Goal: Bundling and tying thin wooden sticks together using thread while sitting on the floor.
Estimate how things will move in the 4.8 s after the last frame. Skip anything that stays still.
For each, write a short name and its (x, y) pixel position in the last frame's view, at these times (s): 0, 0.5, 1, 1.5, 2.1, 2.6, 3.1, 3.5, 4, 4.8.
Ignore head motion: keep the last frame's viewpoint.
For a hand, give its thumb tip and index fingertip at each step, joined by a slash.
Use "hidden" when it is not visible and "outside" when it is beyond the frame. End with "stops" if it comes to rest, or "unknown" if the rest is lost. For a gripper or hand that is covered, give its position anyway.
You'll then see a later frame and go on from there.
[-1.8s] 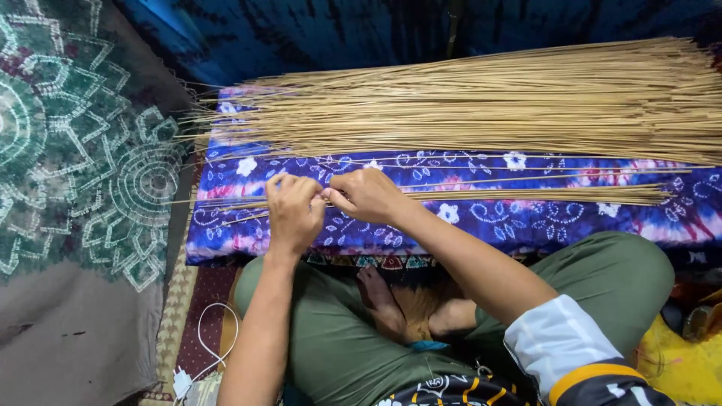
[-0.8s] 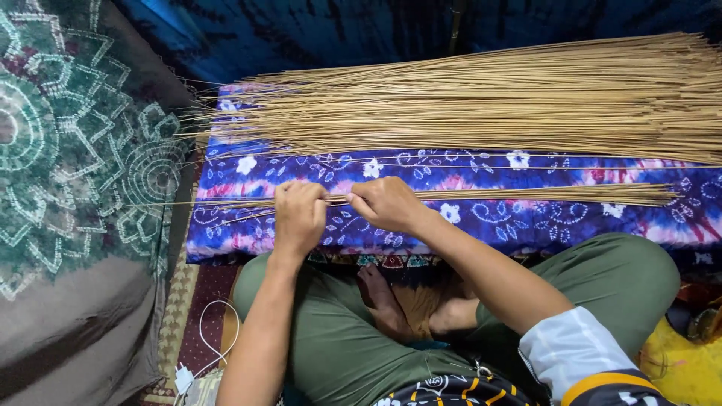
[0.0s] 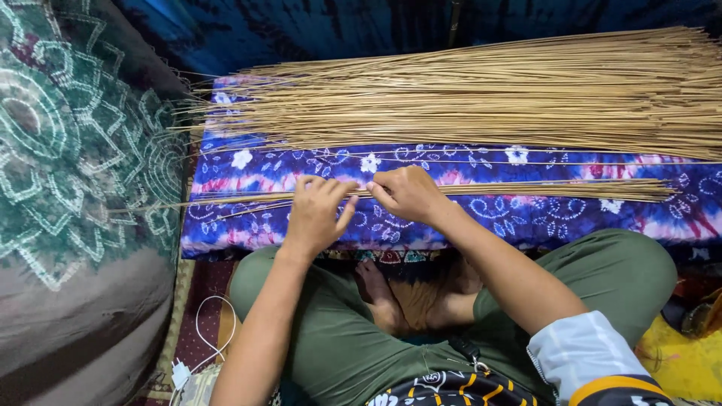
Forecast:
left hand: (355, 200)/(358, 186) (358, 201)/(362, 197) (366, 210)/(371, 205) (374, 204)/(378, 203) (371, 202)/(371, 206) (387, 205)/(383, 208) (399, 208)/(397, 206) (390, 208)/(387, 205) (381, 205)/(373, 208) (403, 211)/(400, 208)
right hand: (372, 185)/(389, 196) (372, 191)/(390, 200) (379, 198)/(395, 206) (390, 197)/(405, 207) (419, 191)/(428, 195) (423, 193)/(434, 199) (428, 191)/(446, 202) (442, 187)/(460, 199) (465, 181)/(488, 198) (478, 180)/(501, 200)

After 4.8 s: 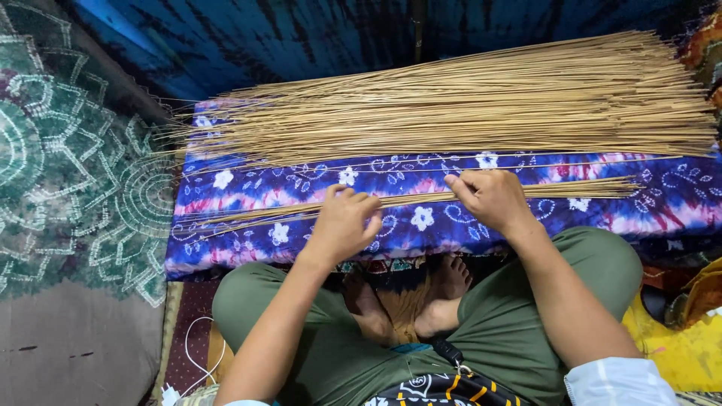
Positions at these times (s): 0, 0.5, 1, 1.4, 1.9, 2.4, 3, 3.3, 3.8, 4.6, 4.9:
single thin wooden stick: (375, 201) (378, 202) (381, 199) (378, 198) (308, 204) (305, 204) (348, 189) (354, 191) (373, 179) (393, 179) (392, 182)
left hand: (379, 215)/(377, 211) (440, 207)/(432, 208) (438, 202)/(433, 200) (423, 204)/(419, 200) (411, 190)/(407, 192) (406, 185)/(410, 175) (384, 188)/(392, 177) (392, 188)/(401, 176) (380, 184)/(386, 172) (375, 191)/(383, 176) (376, 188)/(383, 182)
right hand: (450, 179)/(473, 198) (443, 185)/(459, 207) (451, 178)/(468, 201) (457, 175)/(482, 195) (433, 192)/(433, 180) (456, 180)/(453, 173) (461, 181)/(460, 175) (463, 176)/(463, 169) (470, 174)/(470, 168) (469, 174)/(470, 169) (453, 182)/(455, 180)

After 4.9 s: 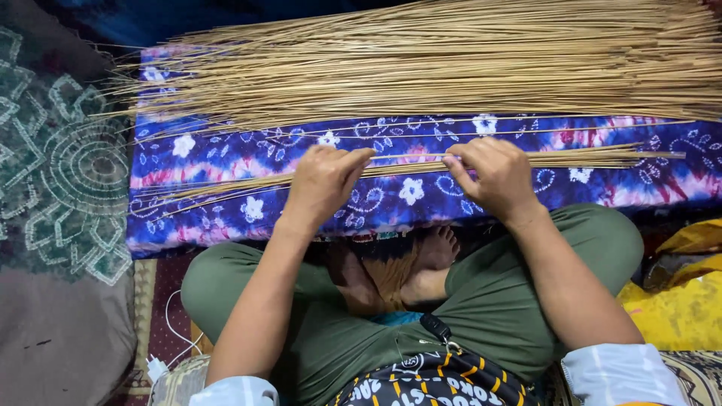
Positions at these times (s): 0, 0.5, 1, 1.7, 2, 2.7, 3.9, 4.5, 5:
single thin wooden stick: (381, 157) (377, 154) (380, 162) (385, 161) (380, 150) (369, 138) (370, 137) (367, 138) (358, 143)
left hand: (363, 164)/(371, 157) (359, 164)/(365, 159) (370, 174)/(369, 165) (348, 168)/(346, 164) (331, 167)/(330, 162) (320, 156)/(330, 142) (293, 153)/(302, 144) (291, 161)/(302, 151) (278, 162)/(290, 153)
right hand: (449, 156)/(452, 154) (452, 145)/(454, 143) (438, 155)/(440, 152) (461, 136)/(462, 141) (465, 139)/(463, 139) (431, 133)/(432, 128) (409, 138)/(409, 136) (367, 141)/(363, 138) (334, 149)/(332, 146)

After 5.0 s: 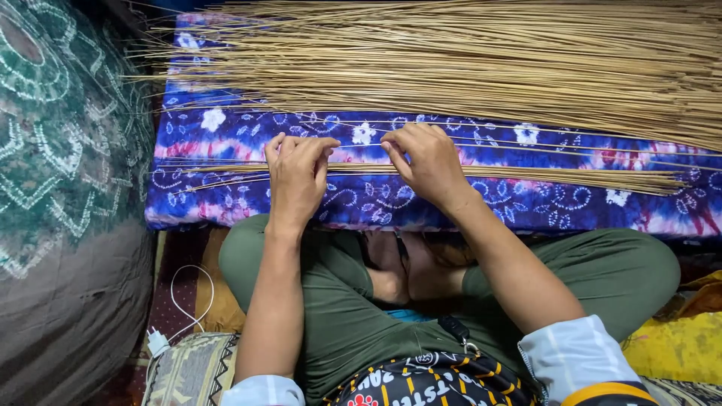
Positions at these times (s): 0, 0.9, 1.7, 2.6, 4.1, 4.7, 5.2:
single thin wooden stick: (412, 142) (397, 137) (395, 136) (395, 139) (389, 137) (394, 138) (398, 137)
left hand: (328, 152)/(342, 144) (319, 146)/(318, 128) (324, 140)/(321, 128) (336, 142)/(335, 130) (329, 143)/(335, 135) (313, 150)/(326, 135) (321, 152)/(325, 138)
right hand: (386, 145)/(385, 142) (354, 134)/(345, 133) (352, 134)/(346, 133) (361, 138)/(358, 135) (446, 145)/(443, 139) (514, 140)/(511, 127) (551, 141)/(553, 136)

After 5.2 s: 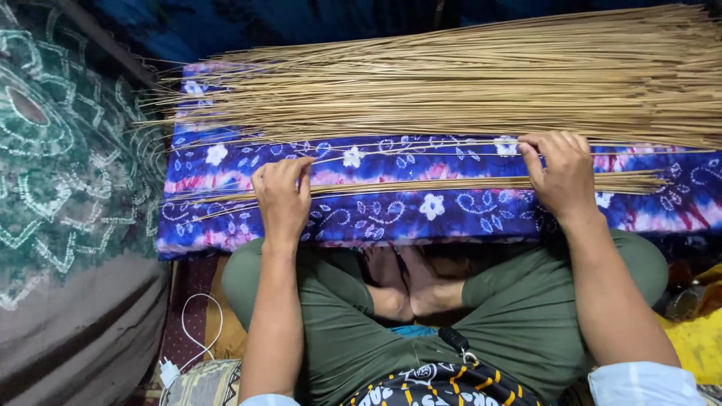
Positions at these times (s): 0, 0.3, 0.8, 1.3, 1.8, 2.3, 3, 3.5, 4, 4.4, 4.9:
single thin wooden stick: (378, 152) (379, 151) (382, 138) (390, 152) (388, 172) hidden hidden hidden hidden hidden hidden
left hand: (308, 171)/(311, 158) (301, 173)/(305, 158) (289, 170)/(293, 154) (290, 173)/(298, 157) (287, 185)/(294, 172) (312, 192)/(311, 180) (317, 203)/(320, 184) (315, 194)/(315, 188) (317, 196)/(318, 184) (315, 188)/(317, 180) (313, 189)/(317, 180)
right hand: (522, 146)/(525, 140) (531, 145)/(531, 138) (554, 144)/(556, 140) (584, 153)/(583, 144) (593, 163)/(585, 154) (525, 186)/(522, 167) (523, 190)/(521, 171) (524, 190)/(522, 170) (593, 168)/(584, 155) (671, 172)/(670, 172) (678, 179)/(667, 173)

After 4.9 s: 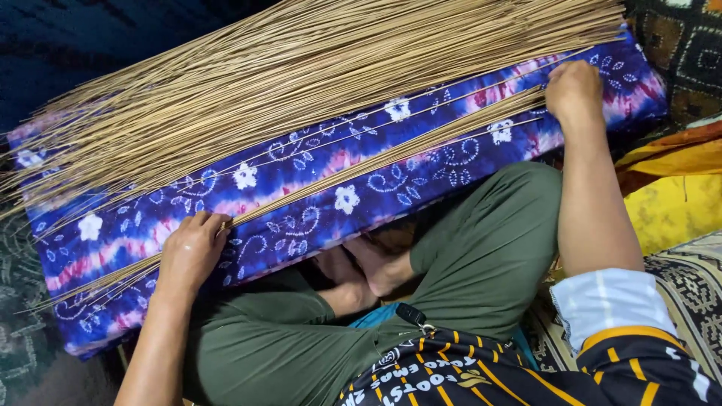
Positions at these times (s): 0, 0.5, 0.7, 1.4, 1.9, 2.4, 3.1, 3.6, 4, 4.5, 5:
left hand: (223, 232)/(223, 220) (225, 236)/(227, 224) (224, 236)/(227, 223) (226, 234)/(227, 222) (224, 237)/(225, 226) (218, 240)/(222, 230) (214, 240)/(218, 234) (218, 243)/(216, 234) (225, 242)/(210, 232) (219, 238)/(210, 229) (217, 236)/(203, 227)
right hand: (560, 86)/(550, 83) (549, 91)/(538, 82) (540, 93)/(527, 90) (531, 87)/(534, 85) (477, 129)/(465, 111) (474, 134)/(464, 119) (475, 138)/(463, 115) (474, 134)/(468, 116) (433, 104)/(417, 92) (330, 116)/(327, 106) (315, 97)/(319, 96)

